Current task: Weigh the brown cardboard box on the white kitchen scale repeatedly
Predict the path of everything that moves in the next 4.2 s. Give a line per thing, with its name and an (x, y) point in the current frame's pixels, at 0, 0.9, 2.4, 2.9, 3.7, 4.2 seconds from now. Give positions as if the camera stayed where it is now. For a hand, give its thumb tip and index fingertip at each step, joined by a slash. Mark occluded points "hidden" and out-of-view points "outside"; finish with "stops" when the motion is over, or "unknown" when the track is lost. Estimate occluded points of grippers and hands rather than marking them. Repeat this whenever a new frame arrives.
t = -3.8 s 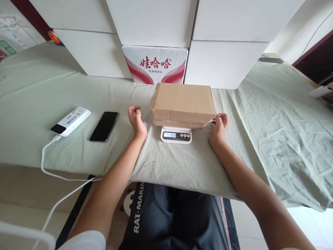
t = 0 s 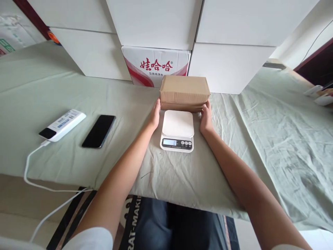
brown cardboard box: (185, 94) (184, 93) (184, 93) (183, 93) (188, 110) (187, 109)
left hand: (157, 98)/(163, 95) (140, 97)/(147, 91) (142, 96)/(151, 91) (155, 98)/(159, 94) (150, 97)/(148, 113) (142, 96)/(141, 113)
right hand: (203, 106)/(200, 98) (213, 107)/(213, 106) (210, 105)/(209, 105) (202, 105)/(200, 101) (207, 129)/(215, 124) (220, 125)/(222, 123)

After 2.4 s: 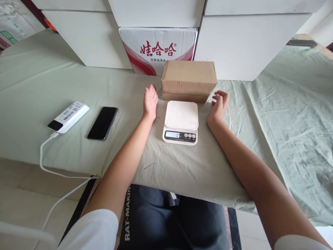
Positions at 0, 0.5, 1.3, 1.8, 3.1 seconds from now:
brown cardboard box: (189, 81) (187, 80) (192, 100) stops
left hand: (143, 85)/(153, 80) (157, 87)/(162, 83) (150, 86)/(149, 104) (142, 85)/(142, 104) (157, 91)/(148, 104)
right hand: (218, 94)/(217, 95) (208, 94)/(206, 90) (212, 120)/(222, 115) (228, 116)/(231, 114) (229, 107)/(230, 115)

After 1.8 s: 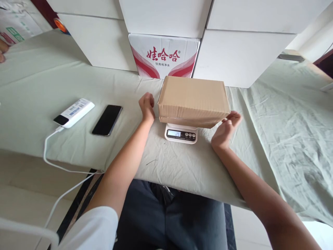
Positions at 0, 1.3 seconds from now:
left hand: (148, 87)/(147, 104) (161, 93)/(152, 104)
right hand: (226, 118)/(228, 116) (226, 110)/(227, 118)

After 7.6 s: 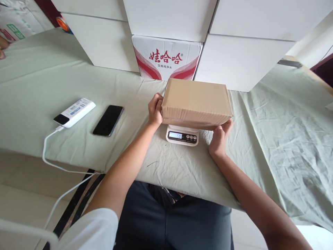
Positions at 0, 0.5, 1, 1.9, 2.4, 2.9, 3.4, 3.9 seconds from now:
left hand: (161, 99)/(162, 106) (142, 87)/(146, 102) (141, 86)/(146, 101) (152, 93)/(152, 102) (157, 96)/(155, 104) (158, 95)/(154, 104) (160, 97)/(157, 104) (165, 96)/(159, 105)
right hand: (218, 127)/(217, 118) (232, 121)/(227, 122) (229, 121)/(226, 125) (227, 115)/(227, 119) (222, 115)/(225, 121) (221, 117)/(224, 123) stops

